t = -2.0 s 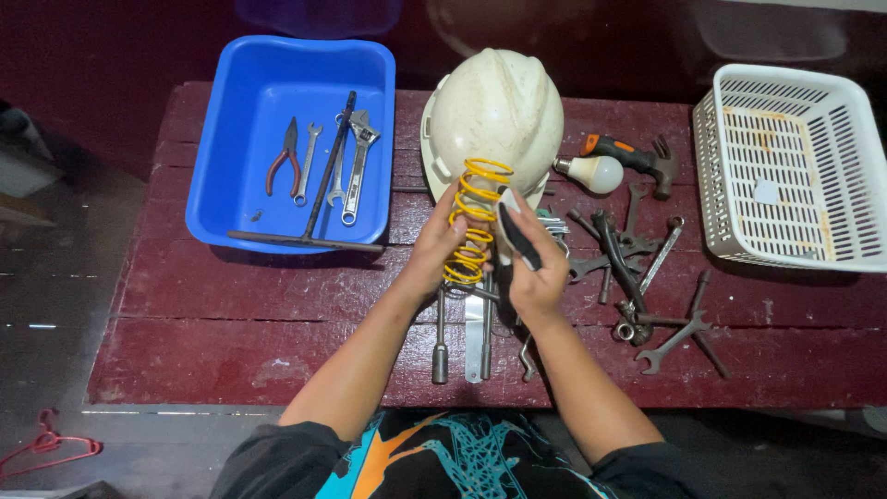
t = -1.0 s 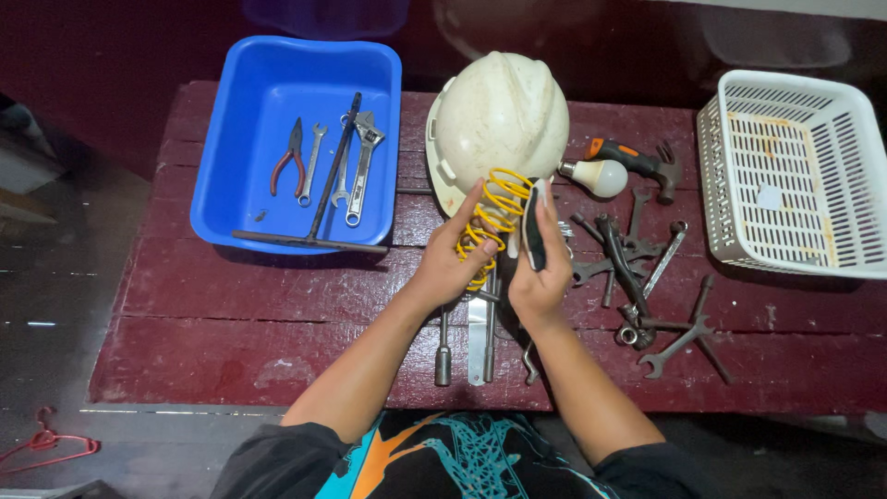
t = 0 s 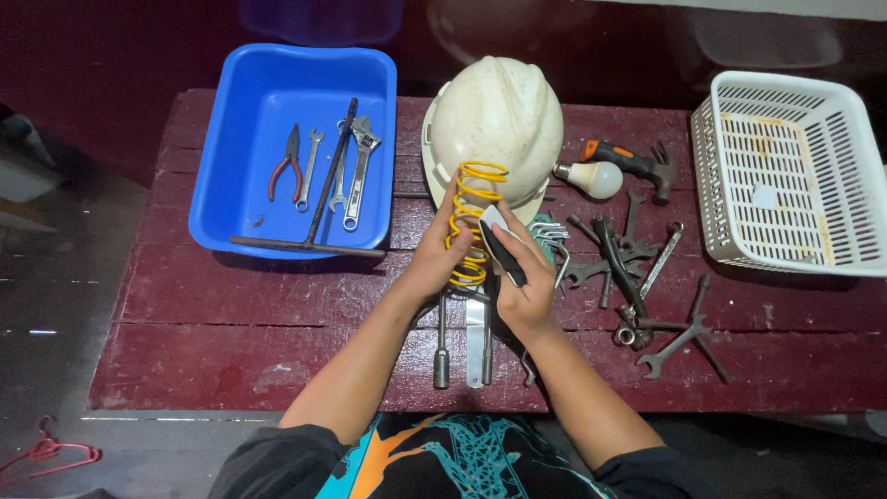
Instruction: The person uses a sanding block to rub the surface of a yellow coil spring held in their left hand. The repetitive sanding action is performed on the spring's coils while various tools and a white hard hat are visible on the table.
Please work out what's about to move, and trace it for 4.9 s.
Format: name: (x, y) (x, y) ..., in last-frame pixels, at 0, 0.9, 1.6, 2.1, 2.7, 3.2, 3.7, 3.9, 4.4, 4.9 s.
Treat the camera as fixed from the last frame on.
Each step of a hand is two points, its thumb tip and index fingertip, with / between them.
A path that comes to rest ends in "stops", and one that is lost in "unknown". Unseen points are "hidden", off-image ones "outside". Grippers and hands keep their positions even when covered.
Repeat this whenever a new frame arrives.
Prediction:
yellow coil spring: (474, 225) (480, 230) (469, 228) (480, 230) (465, 215) (482, 229) (461, 215) (456, 210) (464, 218) (458, 205)
black and white sanding block: (500, 245) (518, 240) (538, 223) (526, 234) (519, 234) (541, 218) (480, 252) (479, 269) (490, 225) (454, 299)
left hand: (474, 232)/(455, 174) (468, 231)/(465, 187) (471, 231)/(463, 190) (477, 239)/(470, 185) (471, 238)/(450, 180) (481, 243)/(472, 190) (453, 225)/(453, 184) (443, 216)/(458, 185) (450, 224)/(468, 198) (431, 209)/(461, 186)
right hand: (507, 254)/(495, 224) (519, 247)/(520, 215) (537, 237)/(553, 198) (519, 243)/(530, 205) (521, 251)/(523, 208) (539, 232)/(558, 188) (487, 264)/(474, 230) (501, 282)/(469, 249) (484, 256)/(477, 208) (491, 322)/(438, 304)

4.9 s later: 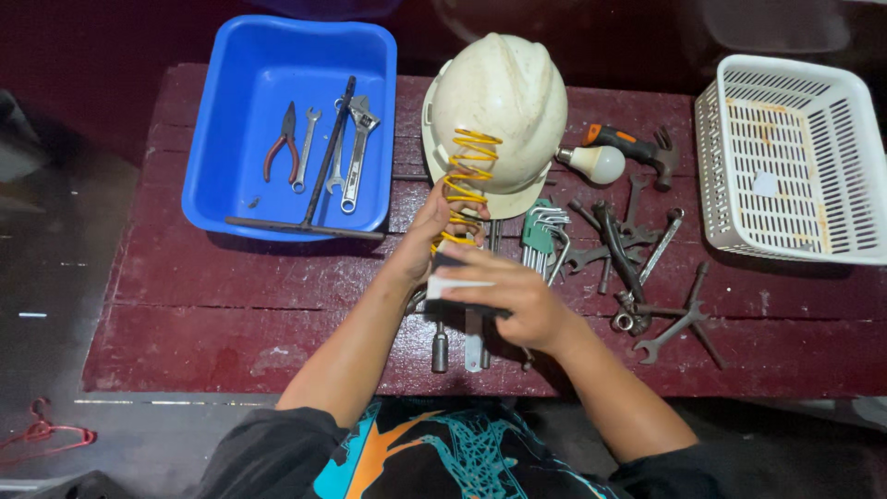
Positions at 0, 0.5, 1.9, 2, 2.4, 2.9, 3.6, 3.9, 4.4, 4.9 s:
yellow coil spring: (466, 191) (472, 198) (454, 194) (459, 198) (469, 186) (465, 179) (466, 187) (453, 190) (479, 207) (467, 197)
black and white sanding block: (462, 287) (493, 208) (451, 246) (484, 229) (474, 211) (484, 220) (486, 220) (496, 223) (515, 213) (519, 233)
left hand: (439, 195)/(468, 173) (453, 200)/(475, 176) (421, 194)/(456, 183) (419, 189)/(465, 181) (457, 205)/(469, 167) (459, 203)/(446, 153) (462, 211)/(456, 160) (442, 199)/(449, 163) (451, 208)/(473, 187) (443, 197)/(459, 169)
right hand: (499, 311)/(446, 292) (504, 238)/(481, 195) (468, 282)/(437, 252) (488, 259)/(467, 224) (474, 231)/(458, 204) (493, 234)/(475, 207) (497, 237)/(475, 206) (507, 234)/(494, 201) (519, 229)/(516, 187) (522, 245)/(517, 205)

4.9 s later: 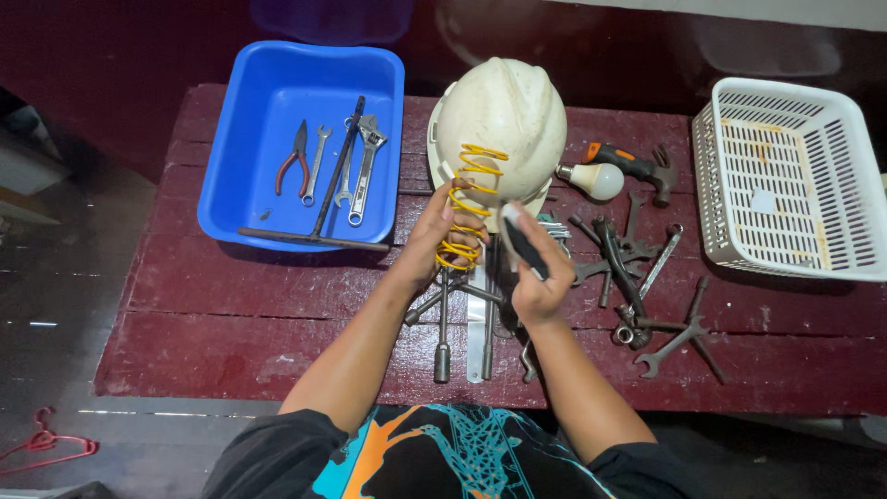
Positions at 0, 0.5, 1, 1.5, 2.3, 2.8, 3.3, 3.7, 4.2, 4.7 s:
yellow coil spring: (471, 208) (476, 206) (474, 212) (460, 203) (470, 207) (465, 206) (459, 194) (482, 201) (480, 198) (475, 184)
black and white sanding block: (520, 241) (502, 232) (543, 217) (468, 252) (510, 205) (462, 263) (469, 260) (524, 206) stops
left hand: (448, 208)/(463, 182) (467, 213)/(467, 175) (460, 222)/(460, 189) (442, 205)/(458, 180) (442, 205)/(466, 186) (440, 203)/(464, 182) (445, 208)/(449, 168) (481, 232)/(463, 170) (485, 240)/(460, 171) (474, 215)/(451, 156)
right hand: (523, 253)/(518, 215) (509, 240)/(496, 212) (538, 223)/(552, 188) (487, 271)/(464, 238) (509, 238)/(491, 196) (488, 299)/(453, 264) (480, 275)/(463, 239) (515, 212)/(525, 171) (519, 220)/(526, 187) (516, 216)/(520, 186)

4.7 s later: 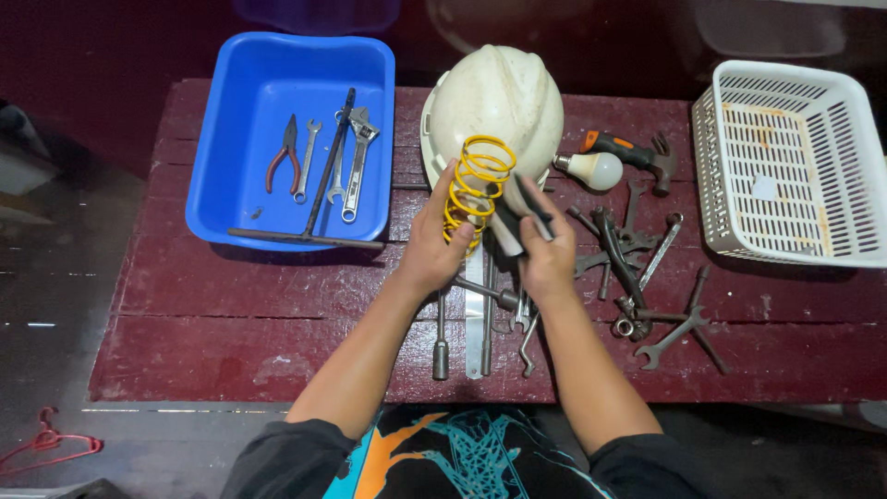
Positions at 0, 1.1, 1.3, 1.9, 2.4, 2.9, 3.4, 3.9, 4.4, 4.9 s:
yellow coil spring: (477, 190) (469, 189) (482, 184) (503, 198) (500, 195) (488, 217) (494, 219) (489, 214) (470, 202) (469, 215)
black and white sanding block: (523, 213) (529, 216) (506, 224) (525, 225) (524, 224) (521, 200) (541, 205) (529, 208) (532, 236) (478, 258)
left hand: (476, 221)/(451, 161) (464, 222)/(441, 174) (479, 223)/(450, 174) (498, 239)/(480, 187) (495, 238)/(476, 185) (495, 242)/(487, 190) (485, 240)/(478, 195) (473, 224)/(473, 188) (467, 234)/(453, 175) (458, 219)/(470, 184)
right hand: (520, 220)/(523, 188) (531, 221)/(532, 192) (501, 232)/(505, 199) (522, 224)/(524, 192) (521, 225)/(526, 195) (523, 241)/(508, 199) (545, 212)/(555, 168) (534, 239)/(522, 191) (530, 244)/(531, 207) (489, 285)/(466, 238)

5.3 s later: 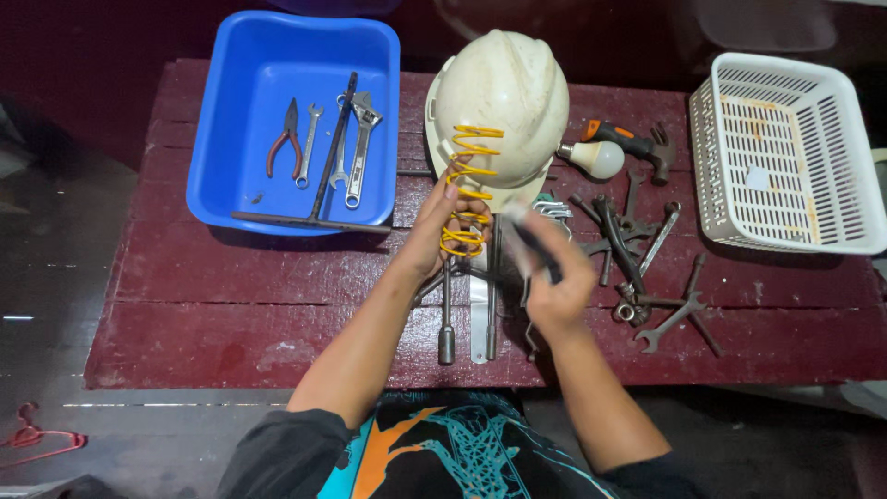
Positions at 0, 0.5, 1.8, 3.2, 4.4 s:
yellow coil spring: (470, 191) (462, 193) (465, 189) (496, 199) (491, 195)
black and white sanding block: (528, 244) (480, 259) (502, 260) (531, 226) (507, 198)
left hand: (451, 185)/(465, 160) (444, 184)/(460, 160) (445, 185)/(455, 155) (476, 201)/(480, 165) (478, 195)/(474, 157)
right hand: (532, 258)/(520, 216) (503, 284)/(474, 241) (521, 275)/(494, 235) (535, 250)/(532, 204) (523, 241)/(499, 184)

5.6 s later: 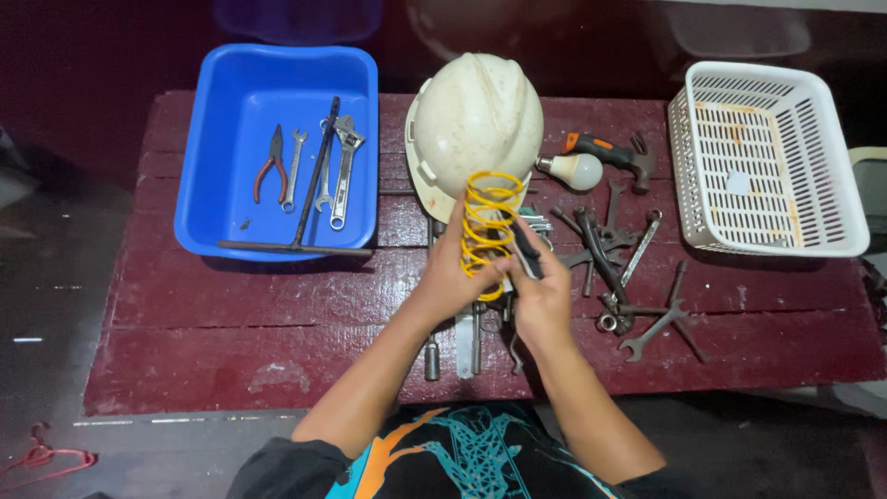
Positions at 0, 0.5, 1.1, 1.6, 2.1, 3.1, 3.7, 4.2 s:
yellow coil spring: (489, 231) (505, 246) (479, 239) (470, 239) (463, 241) (443, 231) (448, 234) (451, 224)
black and white sanding block: (520, 251) (539, 254) (513, 247) (515, 238) (494, 226) (492, 272) (472, 290) (457, 279)
left hand: (510, 260)/(464, 185) (522, 274)/(482, 196) (489, 279)/(466, 199) (486, 283)/(453, 205) (483, 275)/(455, 202) (436, 223)/(441, 195) (435, 212)/(443, 191) (434, 200)/(458, 184)
right hand: (509, 258)/(517, 220) (536, 246)/(528, 216) (514, 236)/(505, 214) (525, 237)/(520, 219) (511, 262)/(496, 218) (510, 293)/(482, 253) (494, 316)/(463, 285) (475, 315)/(442, 278)

